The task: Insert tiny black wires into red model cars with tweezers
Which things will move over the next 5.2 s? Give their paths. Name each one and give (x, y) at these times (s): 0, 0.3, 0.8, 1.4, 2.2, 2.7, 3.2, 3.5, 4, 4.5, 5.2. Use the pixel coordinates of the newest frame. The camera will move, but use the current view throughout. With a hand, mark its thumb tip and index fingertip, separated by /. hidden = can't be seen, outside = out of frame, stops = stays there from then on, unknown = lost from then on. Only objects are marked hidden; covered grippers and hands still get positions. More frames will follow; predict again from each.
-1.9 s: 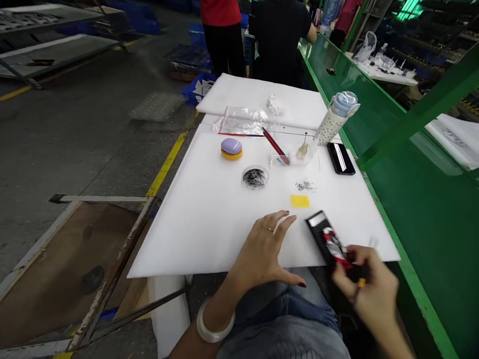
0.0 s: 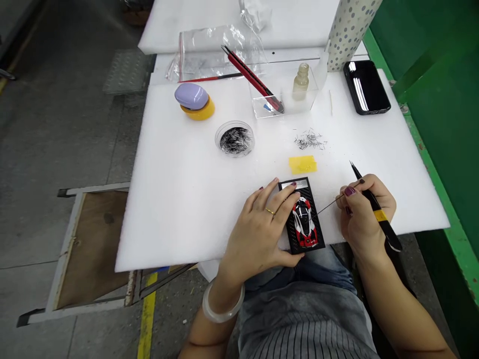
red model car on black base: (304, 217) (305, 221) (312, 219) (308, 210) (311, 212) (312, 212) (314, 210) (312, 210) (312, 211) stops
black tweezers with yellow band: (376, 209) (461, 123) (369, 43) (362, 91) (351, 104) (366, 104) (369, 156) (368, 158) (362, 154) (362, 153) (378, 179)
thin glue applicator needle: (335, 200) (359, 119) (303, 47) stops
left hand: (305, 249)/(298, 193) (304, 256)/(299, 196) (320, 269)/(305, 193) (320, 251)/(299, 185) (329, 253)/(302, 186) (328, 253)/(302, 187) (333, 252)/(306, 175) (334, 254)/(303, 176) (333, 255)/(301, 188) (334, 257)/(302, 188) (335, 262)/(301, 187)
right hand: (342, 188)/(351, 200) (407, 85)/(403, 108) (326, 16)/(332, 42) (336, 93)/(328, 114) (319, 123)/(332, 121) (328, 114)/(341, 120) (326, 166)/(340, 170) (325, 164)/(339, 168) (319, 156)/(333, 162) (319, 156)/(332, 161) (346, 180)/(358, 189)

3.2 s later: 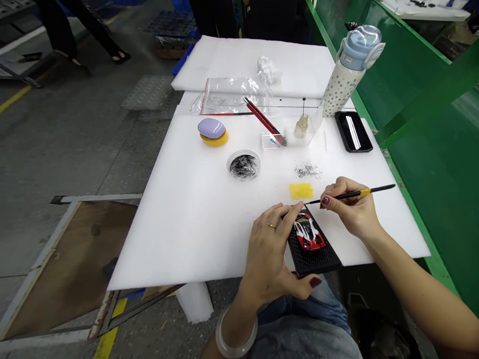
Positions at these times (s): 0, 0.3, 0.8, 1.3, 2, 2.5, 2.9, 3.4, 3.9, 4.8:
red model car on black base: (308, 235) (307, 235) (308, 236) (308, 235) (307, 236) (308, 236) (307, 236) (308, 235) (308, 236) (340, 239)
black tweezers with yellow band: (353, 193) (353, 194) (349, 189) (349, 188) (359, 213) (351, 213) (350, 213) (350, 213) (350, 214) (440, 256)
left hand: (325, 277)/(303, 204) (325, 279)/(300, 205) (325, 280)/(298, 215) (325, 282)/(299, 215) (327, 286)/(298, 214) (325, 284)/(297, 214) (325, 283)/(299, 213) (325, 283)/(298, 214) (330, 288)/(299, 214) (376, 276)/(325, 214)
right hand: (319, 198)/(331, 202) (319, 197)/(330, 200) (314, 188)/(326, 193) (314, 188)/(325, 192) (334, 212)/(345, 220) (332, 215)/(339, 221) (329, 216)/(338, 223) (328, 216)/(338, 223) (328, 217)/(338, 222) (403, 228)/(389, 231)

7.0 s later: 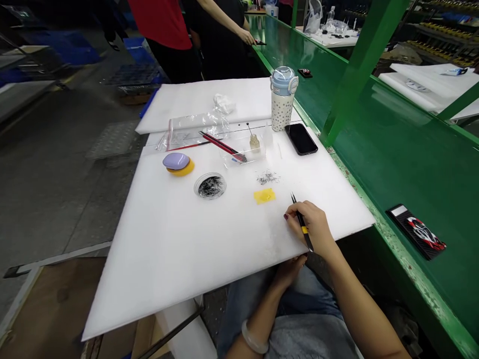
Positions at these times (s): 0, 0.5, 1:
black tweezers with yellow band: (302, 223) (301, 224) (291, 226)
left hand: (307, 251)/(307, 256) (333, 286)/(326, 259) (351, 269)/(338, 254)

